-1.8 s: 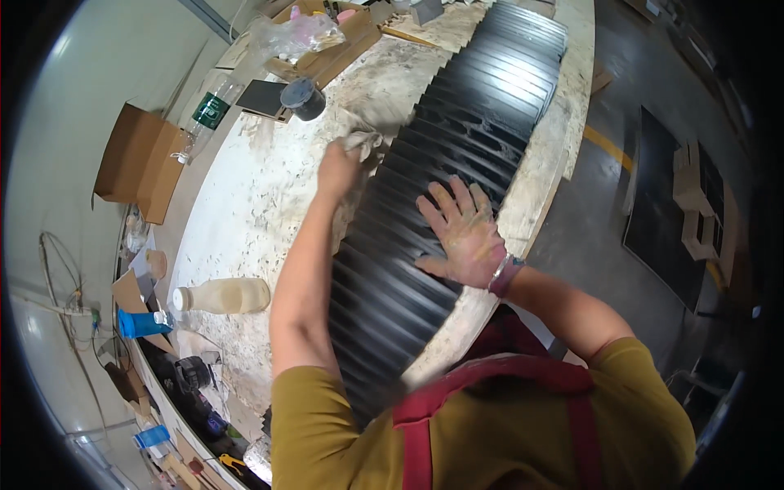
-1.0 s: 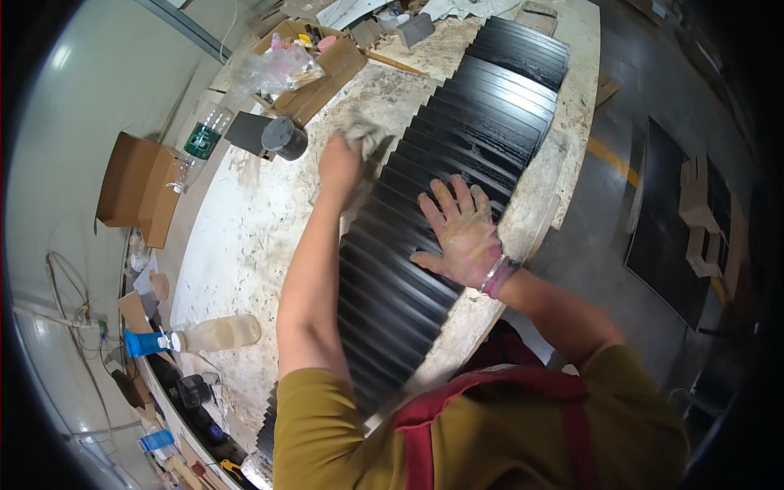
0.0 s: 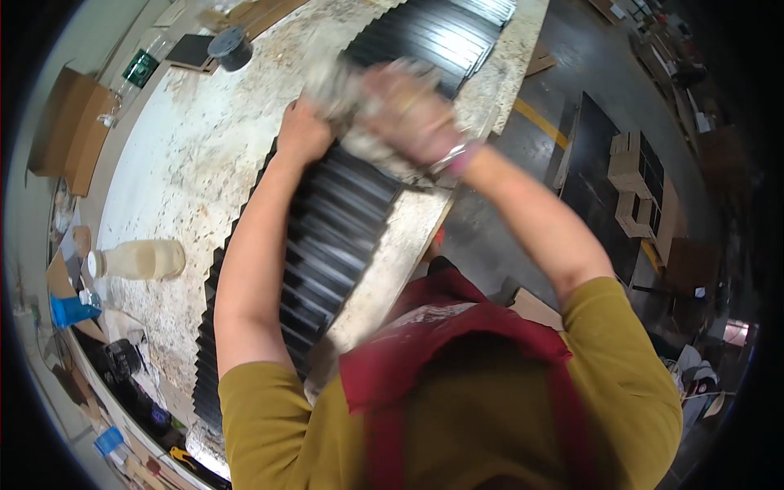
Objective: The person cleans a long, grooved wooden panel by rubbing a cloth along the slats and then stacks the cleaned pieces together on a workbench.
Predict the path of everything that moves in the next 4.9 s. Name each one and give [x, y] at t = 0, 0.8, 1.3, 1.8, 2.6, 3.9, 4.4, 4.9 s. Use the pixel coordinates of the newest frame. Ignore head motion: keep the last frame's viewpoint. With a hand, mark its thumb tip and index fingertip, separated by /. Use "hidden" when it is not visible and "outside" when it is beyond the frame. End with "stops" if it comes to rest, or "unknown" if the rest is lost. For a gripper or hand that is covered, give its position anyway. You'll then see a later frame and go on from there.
dirty off-white cloth: [361, 108] [506, 145] [321, 25] [387, 28] [395, 6] [520, 125] outside outside
left hand: [346, 119]/[341, 84] [383, 85]/[369, 42] [335, 50]/[324, 18] [390, 33]/[386, 14] [386, 3]/[362, 9] [412, 37]/[398, 17] outside outside
right hand: [377, 121]/[370, 86] [508, 128]/[496, 118] [411, 87]/[411, 43] [403, 102]/[401, 61] [419, 68]/[434, 30] [508, 98]/[495, 97] [453, 28]/outside [439, 39]/[444, 12]

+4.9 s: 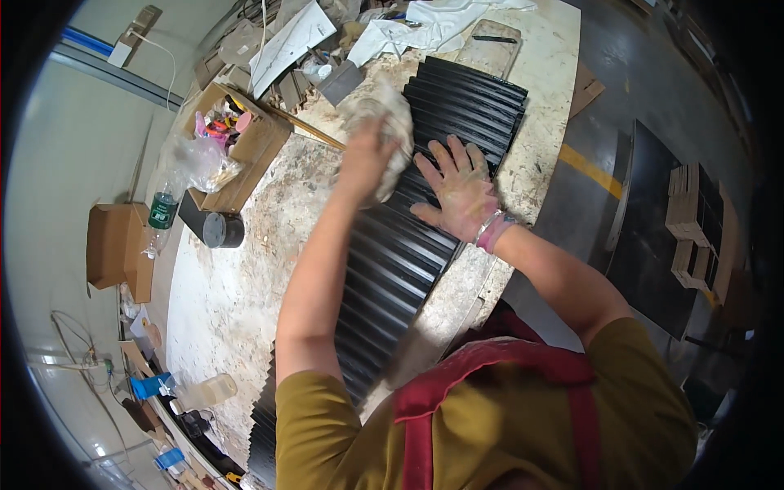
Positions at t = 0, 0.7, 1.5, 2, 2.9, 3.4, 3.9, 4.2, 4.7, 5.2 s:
dirty off-white cloth: [385, 129] [386, 100] [444, 96] [464, 145] [455, 127] [426, 81] [422, 68] [431, 62] [437, 42] [571, 133]
left hand: [386, 133]/[376, 111] [386, 100]/[374, 90] [388, 99]/[390, 90] [401, 146]/[396, 119] [447, 126]/[433, 99] [432, 104]/[431, 83] [419, 76]/[409, 65] [421, 78]/[411, 60] [395, 68]/[389, 58] [425, 80]/[424, 63]
right hand: [418, 205]/[424, 153] [403, 212]/[411, 160] [428, 131]/[452, 87] [492, 193]/[476, 175] [483, 134]/[448, 131] [447, 132]/[457, 93] [449, 139]/[453, 96] [451, 138]/[453, 94] [441, 63]/[444, 65] [553, 122]/[556, 119]

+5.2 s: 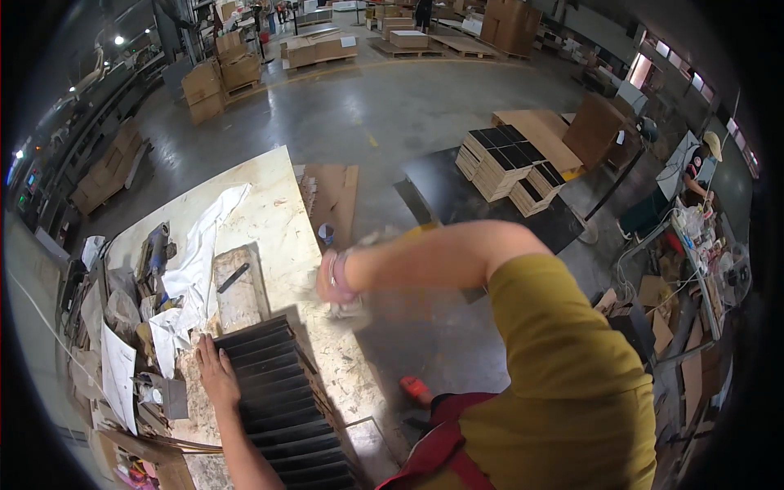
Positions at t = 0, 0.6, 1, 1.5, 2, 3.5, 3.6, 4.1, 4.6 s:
dirty off-white cloth: [343, 294] [308, 300] [277, 313] [313, 355] [231, 344] [325, 336] [297, 348] [358, 314] [352, 343]
left hand: [218, 356]/[205, 340] [216, 357]/[204, 339] [217, 356]/[206, 339] [303, 348]/[270, 324] [248, 340]/[239, 330] [255, 408]/[223, 396] [254, 412]/[223, 398] [245, 399]/[215, 385] [245, 377]/[221, 363]
right hand: [323, 304]/[323, 295] [300, 309]/[292, 306] [311, 334]/[312, 326] [325, 334]/[300, 323] [290, 367]/[274, 311] [332, 288]/[319, 287] [291, 322]/[277, 315] [359, 323]/[347, 316] [356, 359]/[340, 361]

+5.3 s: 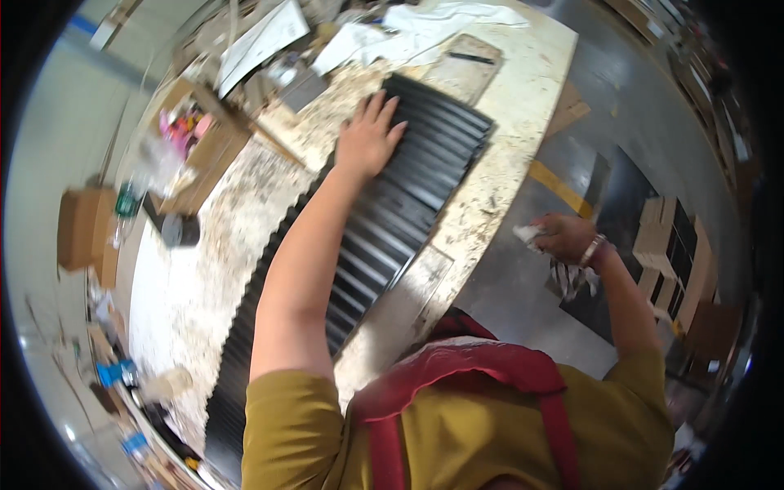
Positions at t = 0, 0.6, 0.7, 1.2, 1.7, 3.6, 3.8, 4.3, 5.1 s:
dirty off-white cloth: [557, 257] [462, 161] [404, 152] [310, 224] [305, 209] [183, 319] stops
large batch of black wooden panels: [331, 300] [331, 300] [331, 300] [331, 300] [331, 300] [331, 300] [331, 300] [302, 319] [247, 413]
left hand: [405, 126]/[394, 97] [339, 351]/[305, 327] [306, 386]/[263, 371] [318, 393]/[277, 380] [345, 331]/[329, 317] [282, 382]/[268, 360] [341, 278]/[339, 247] [370, 234]/[359, 219] [201, 467]/[195, 469]
right hand: [539, 241]/[537, 231] [513, 116]/[481, 104] [451, 104]/[417, 89] [309, 275]/[278, 266] [322, 258]/[290, 257] [426, 266]/[431, 233] [441, 268]/[452, 233] [422, 270]/[422, 238] [330, 299]/[325, 268]

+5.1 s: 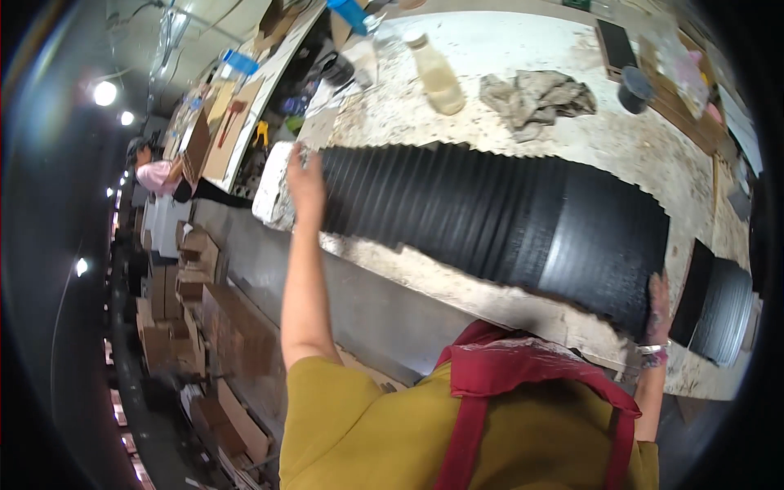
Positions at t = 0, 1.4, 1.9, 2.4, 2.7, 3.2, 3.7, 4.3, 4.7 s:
large batch of black wooden panels: [484, 214] [414, 199] [438, 190] stops
small batch of black wooden panels: [723, 309] [723, 309] [723, 309] [723, 309] [723, 309] [723, 309] [723, 309] [713, 299] [707, 287]
single black wooden panel: [691, 292] [691, 292] [691, 292] [686, 284] [675, 271] [672, 266] [586, 204] [539, 222] [539, 222]
left hand: [321, 156]/[307, 147] [286, 176]/[271, 176] [276, 173]/[269, 166] [582, 255]/[586, 241] [678, 289]/[678, 259] [660, 310]/[675, 258] [564, 232]/[566, 210] [678, 290]/[672, 258] [712, 318]/[704, 288]
right hand: [650, 286]/[654, 264] [554, 236]/[574, 215] [503, 216]/[535, 194] [678, 342]/[687, 331] [670, 326]/[693, 308] [682, 319]/[674, 290] [658, 329]/[657, 310] [726, 372]/[728, 355] [718, 354]/[717, 336]

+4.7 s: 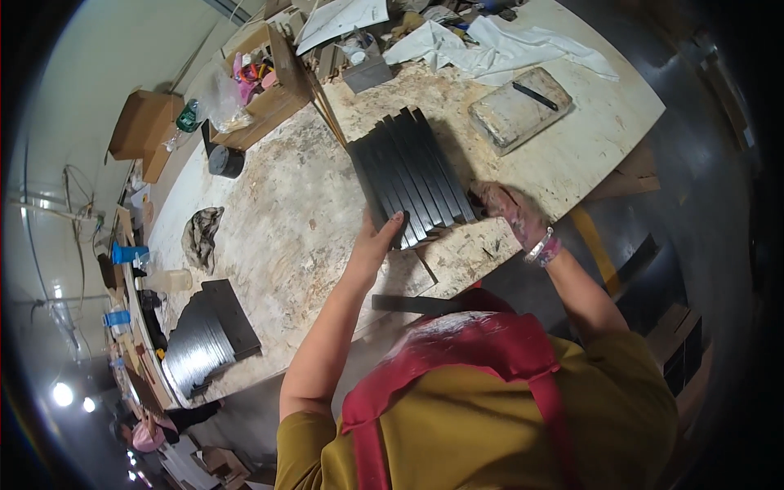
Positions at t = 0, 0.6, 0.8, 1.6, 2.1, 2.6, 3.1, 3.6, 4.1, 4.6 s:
small batch of black wooden panels: [410, 178] [421, 185] [432, 187] [332, 237] [311, 260] [249, 294] [250, 295] [244, 289] stops
stained rectangular block: [521, 110] [521, 110] [521, 110] [521, 110] [521, 110] [521, 110] [521, 110] [511, 113] [445, 150] [445, 142]
left hand: [403, 211]/[388, 194] [364, 181]/[368, 174] [365, 171]/[370, 160] [266, 239]/[283, 219] [257, 281]/[267, 268] [275, 336]/[255, 314] [278, 339]/[268, 323] [279, 335]/[273, 319] [282, 328]/[274, 314] [407, 217]/[379, 160]
right hand: [501, 193]/[484, 182] [459, 158]/[450, 135] [458, 167]/[444, 138] [329, 188]/[313, 173] [310, 251]/[303, 237] [258, 278]/[259, 254] [453, 184]/[425, 129] [542, 138]/[492, 87] [473, 169]/[424, 121] [539, 76]/[530, 65]

